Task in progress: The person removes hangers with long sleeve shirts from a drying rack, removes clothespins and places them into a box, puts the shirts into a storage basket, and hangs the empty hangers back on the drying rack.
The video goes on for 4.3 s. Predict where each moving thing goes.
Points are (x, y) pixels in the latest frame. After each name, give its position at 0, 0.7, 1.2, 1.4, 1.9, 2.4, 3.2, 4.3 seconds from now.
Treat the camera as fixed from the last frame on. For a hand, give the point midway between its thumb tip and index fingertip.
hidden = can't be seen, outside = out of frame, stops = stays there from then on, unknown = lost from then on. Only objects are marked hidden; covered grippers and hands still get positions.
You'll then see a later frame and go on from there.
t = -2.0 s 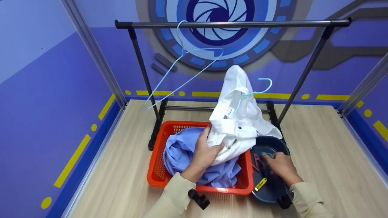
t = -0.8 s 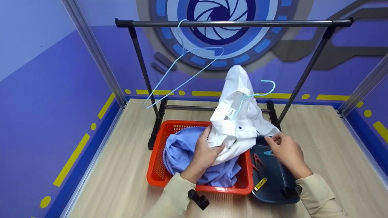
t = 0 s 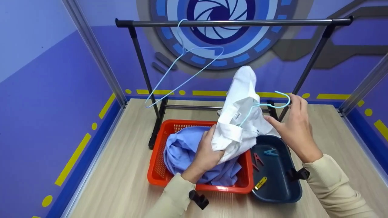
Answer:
light turquoise wire hanger: (249, 113) (252, 123) (250, 124) (249, 124) (250, 124) (249, 123) (250, 122) (254, 118)
left hand: (222, 139) (226, 141) (232, 132) (233, 130) (233, 130) (232, 133) (229, 135) (224, 142)
right hand: (279, 108) (274, 115) (275, 113) (274, 114) (274, 115) (274, 112) (277, 107) (283, 107)

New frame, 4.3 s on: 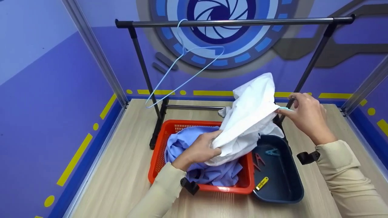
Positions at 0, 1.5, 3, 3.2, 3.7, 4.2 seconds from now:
white long-sleeve shirt: (247, 118) (246, 120) (242, 123) (241, 123) (242, 125) (247, 124)
light turquoise wire hanger: (255, 118) (248, 129) (239, 134) (238, 133) (237, 136) (238, 137)
left hand: (225, 143) (224, 143) (216, 147) (216, 147) (217, 148) (218, 150)
right hand: (284, 107) (281, 122) (263, 132) (267, 129) (261, 124) (265, 124)

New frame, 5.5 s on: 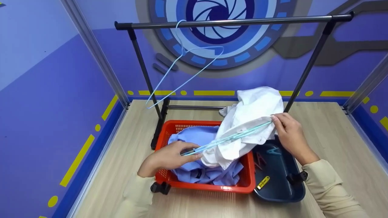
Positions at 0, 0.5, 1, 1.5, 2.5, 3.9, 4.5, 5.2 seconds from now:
light turquoise wire hanger: (229, 137) (226, 138) (228, 118) (231, 103) (244, 76) (245, 59) (246, 63) (242, 67)
left hand: (204, 154) (199, 156) (201, 150) (212, 139) (232, 110) (240, 83) (240, 93) (234, 117)
right hand: (274, 120) (278, 119) (272, 125) (266, 129) (264, 134) (265, 140) (266, 140) (268, 136)

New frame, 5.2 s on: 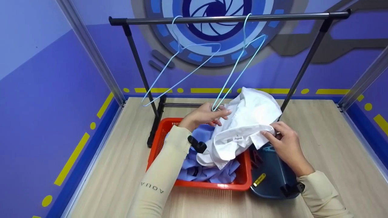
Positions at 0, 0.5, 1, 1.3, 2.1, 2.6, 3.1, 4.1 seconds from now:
white long-sleeve shirt: (244, 125) (246, 125) (246, 124) (247, 123) (251, 122) (251, 119) stops
left hand: (231, 115) (222, 142) (224, 145) (227, 135) (237, 130) (255, 139) (259, 139) (251, 118)
right hand: (264, 133) (268, 133) (269, 131) (269, 133) (264, 137) (262, 133) (265, 131) (254, 128)

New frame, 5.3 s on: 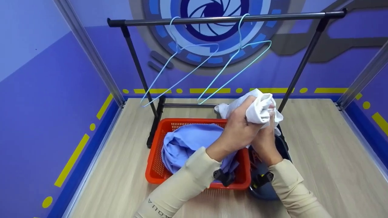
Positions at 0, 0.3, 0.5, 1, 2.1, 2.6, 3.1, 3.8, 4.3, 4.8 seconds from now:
white long-sleeve shirt: (255, 110) (255, 110) (253, 110) (248, 103) (253, 103) (253, 102) (248, 112) (240, 110) (215, 110) (196, 122)
left hand: (269, 112) (269, 113) (262, 109) (234, 99) (234, 107) (245, 111) (249, 113) (236, 109) (214, 101) (191, 117)
right hand: (256, 116) (260, 111) (261, 112) (270, 105) (275, 94) (265, 92) (249, 104) (257, 109) (248, 132) (241, 140)

